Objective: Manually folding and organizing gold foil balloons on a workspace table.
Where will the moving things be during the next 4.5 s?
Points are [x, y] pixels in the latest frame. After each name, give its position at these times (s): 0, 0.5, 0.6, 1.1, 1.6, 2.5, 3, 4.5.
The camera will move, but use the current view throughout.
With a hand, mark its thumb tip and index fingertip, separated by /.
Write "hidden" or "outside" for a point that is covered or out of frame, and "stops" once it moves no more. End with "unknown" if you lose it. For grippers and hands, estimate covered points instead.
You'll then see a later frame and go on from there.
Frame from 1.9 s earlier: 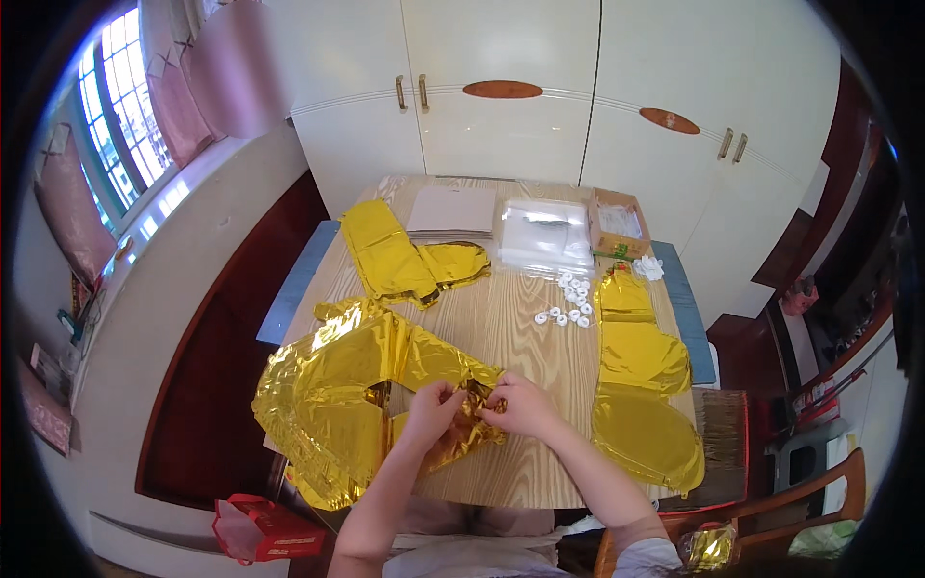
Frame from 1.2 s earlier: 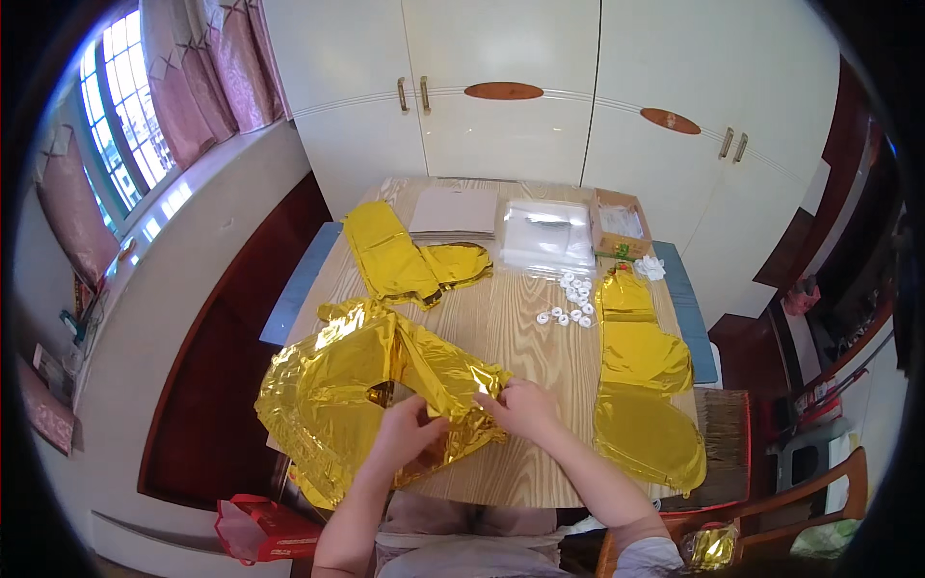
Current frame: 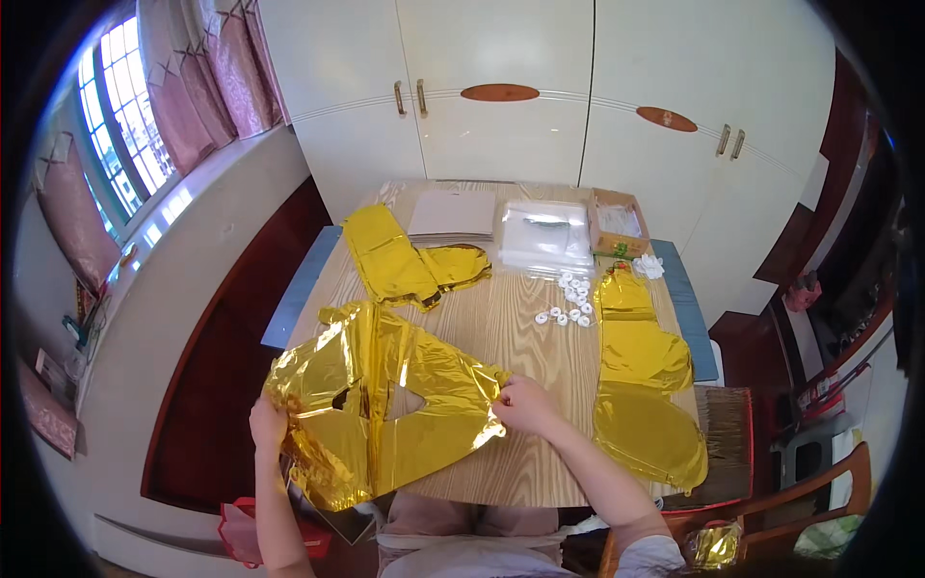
left hand: [282, 405]/[269, 393] [472, 396]/[451, 391] [463, 393]/[446, 392] [345, 388]/[338, 401] [324, 389]/[306, 376] [464, 390]/[461, 400] [446, 395]/[445, 401] [342, 373]/[337, 373]
right hand: [494, 406]/[501, 408] [474, 425]/[472, 404] [473, 423]/[471, 403] [497, 401]/[493, 390] [481, 403]/[501, 384] [478, 403]/[495, 387] [488, 395]/[498, 383] [484, 419]/[484, 414]

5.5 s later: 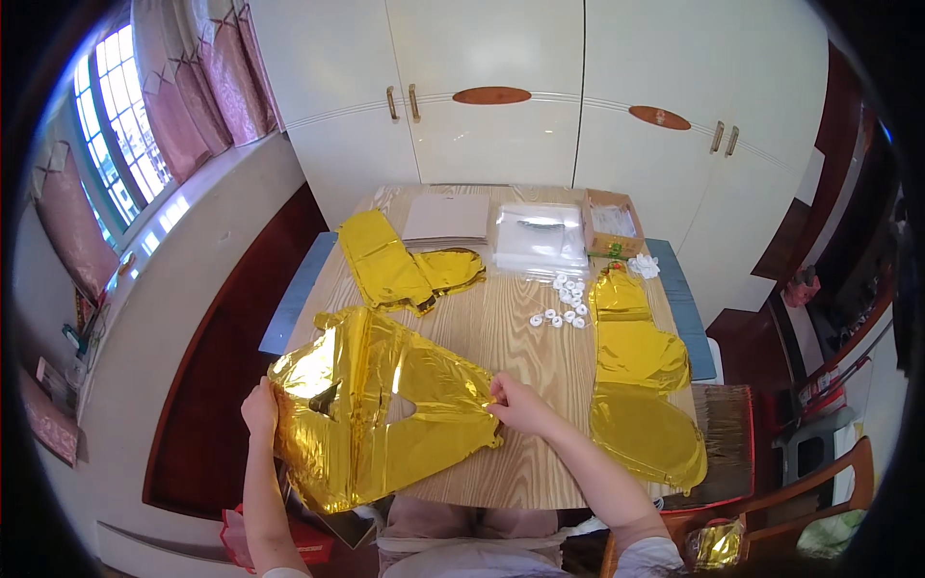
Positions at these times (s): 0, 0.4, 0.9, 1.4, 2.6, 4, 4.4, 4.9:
left hand: [271, 385]/[267, 386] [344, 377]/[335, 366] [441, 388]/[434, 397] [321, 380]/[313, 378] [425, 402]/[418, 410] [457, 455]/[449, 448] [460, 438]/[455, 428] [381, 393]/[376, 393]
right hand: [487, 407]/[495, 392] [473, 408]/[494, 390] [469, 406]/[488, 390] [487, 403]/[484, 398] [435, 428]/[441, 409] [481, 438]/[478, 432] [478, 433]/[468, 415] [488, 444]/[482, 438]

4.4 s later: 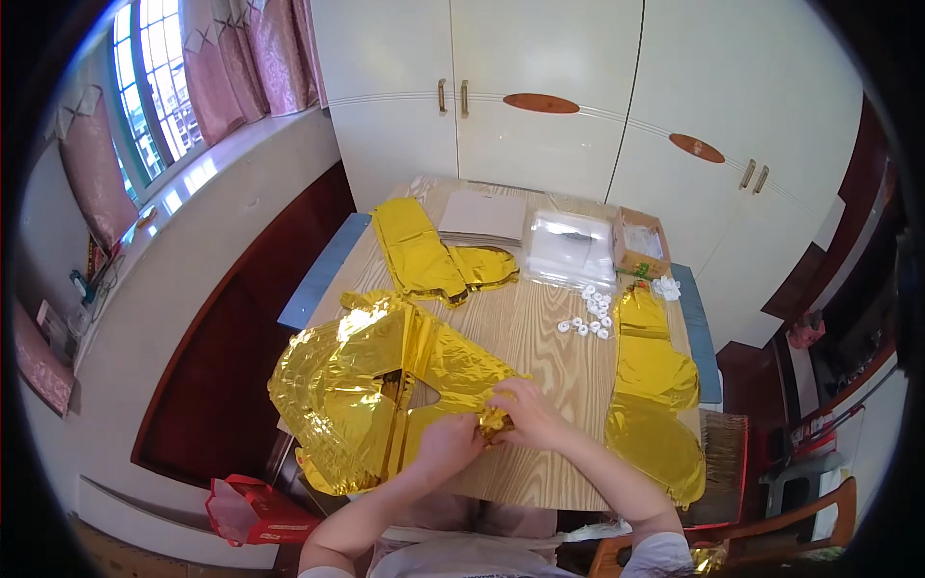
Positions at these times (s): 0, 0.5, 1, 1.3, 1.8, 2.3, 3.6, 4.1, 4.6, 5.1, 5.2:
stack of gold foil balloons with cut-out holes: [387, 390] [405, 385] [388, 390] [386, 393] [394, 383] [384, 382] [396, 388] [392, 388] [393, 385] [390, 390] [391, 392]
left hand: [477, 432]/[473, 422] [407, 379]/[401, 378] [287, 383]/[278, 385] [288, 390]/[282, 366] [415, 441]/[421, 425] [401, 427]/[405, 408] [476, 438]/[472, 435] [470, 430]/[462, 429] [387, 395]/[379, 398] [304, 392]/[294, 383] [331, 393]/[319, 376]
right hand: [497, 428]/[490, 410] [504, 440]/[499, 434] [507, 437]/[499, 431] [504, 438]/[498, 432] [510, 451]/[502, 443] [515, 435]/[508, 433] [554, 557]/[559, 562] [551, 553]/[556, 557] [507, 461]/[492, 435] [497, 439]/[500, 434] [494, 439]/[497, 434]

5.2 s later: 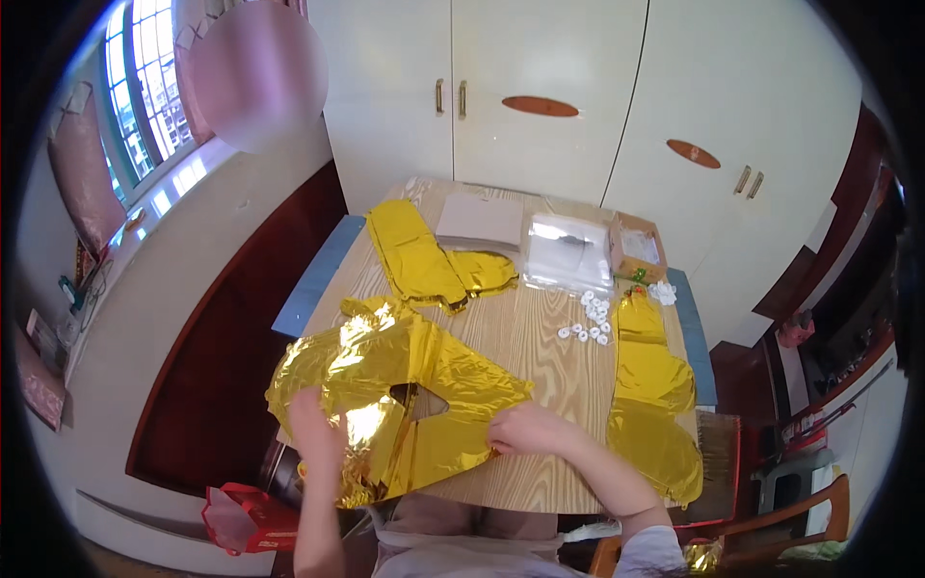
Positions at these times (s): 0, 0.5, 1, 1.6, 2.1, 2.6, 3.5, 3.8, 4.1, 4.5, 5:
left hand: [333, 405]/[321, 388] [481, 465]/[478, 442] [483, 464]/[479, 442] [447, 443]/[443, 417] [419, 442]/[400, 402] [401, 436]/[380, 396] [502, 442]/[493, 435] [499, 429]/[492, 424] [490, 420]/[483, 419] [479, 411]/[471, 412] [429, 389]/[422, 391]
right hand: [498, 446]/[500, 441] [505, 445]/[502, 443] [503, 443]/[500, 439] [504, 446]/[500, 444] [505, 445]/[501, 443] [510, 441]/[506, 438] [512, 437]/[508, 426] [508, 437]/[500, 415] [513, 442]/[510, 430] [520, 439]/[519, 432] [520, 427]/[520, 427]

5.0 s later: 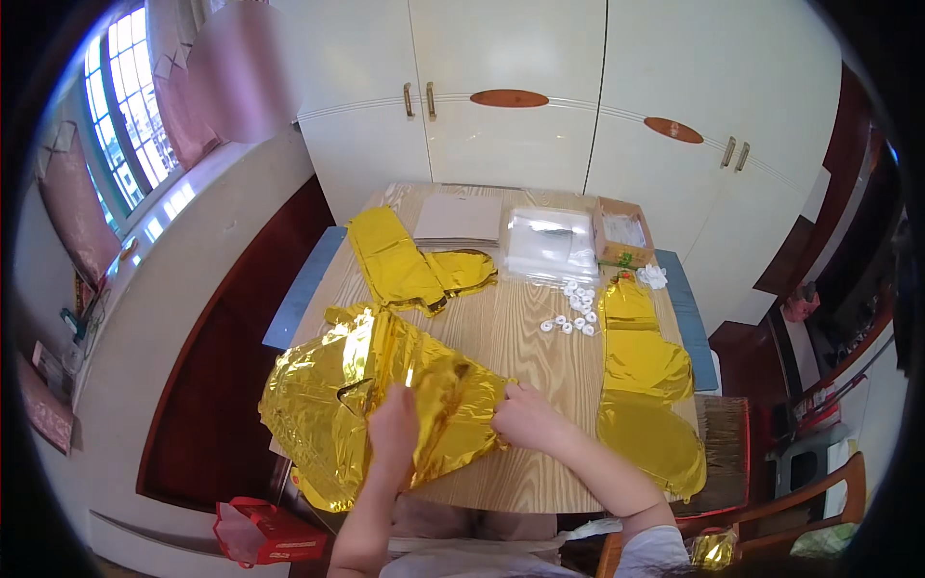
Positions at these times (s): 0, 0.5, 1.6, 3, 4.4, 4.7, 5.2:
left hand: [410, 393]/[404, 395] [280, 405]/[275, 407] [474, 453]/[467, 440] [436, 417]/[431, 420] [465, 444]/[458, 432] [486, 443]/[484, 430] [478, 432]/[472, 428]
right hand: [506, 426]/[507, 426] [509, 427]/[509, 427] [492, 434]/[490, 427] [503, 431]/[498, 426] [500, 425]/[499, 426] [499, 424]/[496, 423] [492, 431]/[486, 408]

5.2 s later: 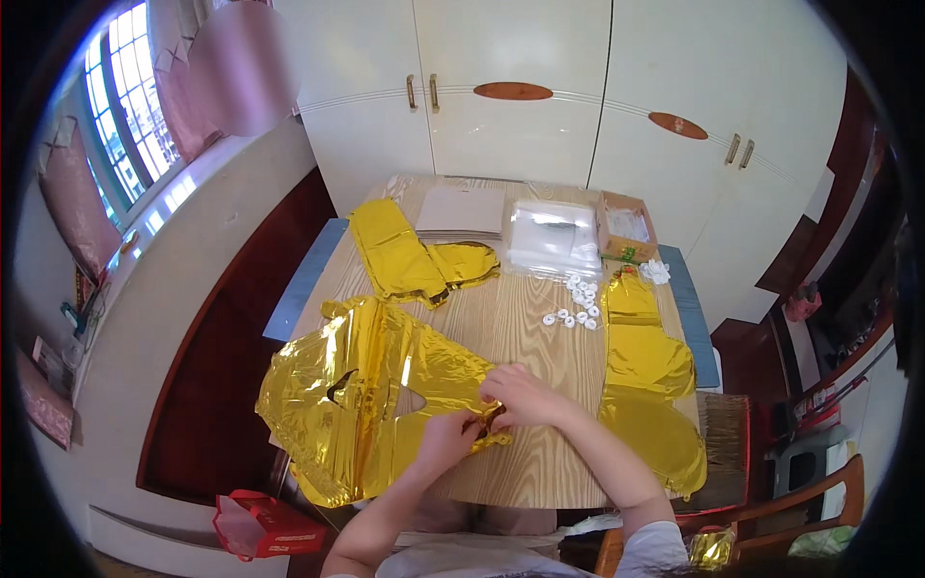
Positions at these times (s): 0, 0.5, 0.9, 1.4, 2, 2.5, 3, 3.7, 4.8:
left hand: [479, 425]/[473, 421] [484, 423]/[464, 430] [437, 403]/[429, 405] [272, 412]/[265, 418] [480, 436]/[474, 422] [477, 409]/[468, 408] [382, 400]/[373, 402] [343, 405]/[332, 391] [479, 425]/[467, 425]

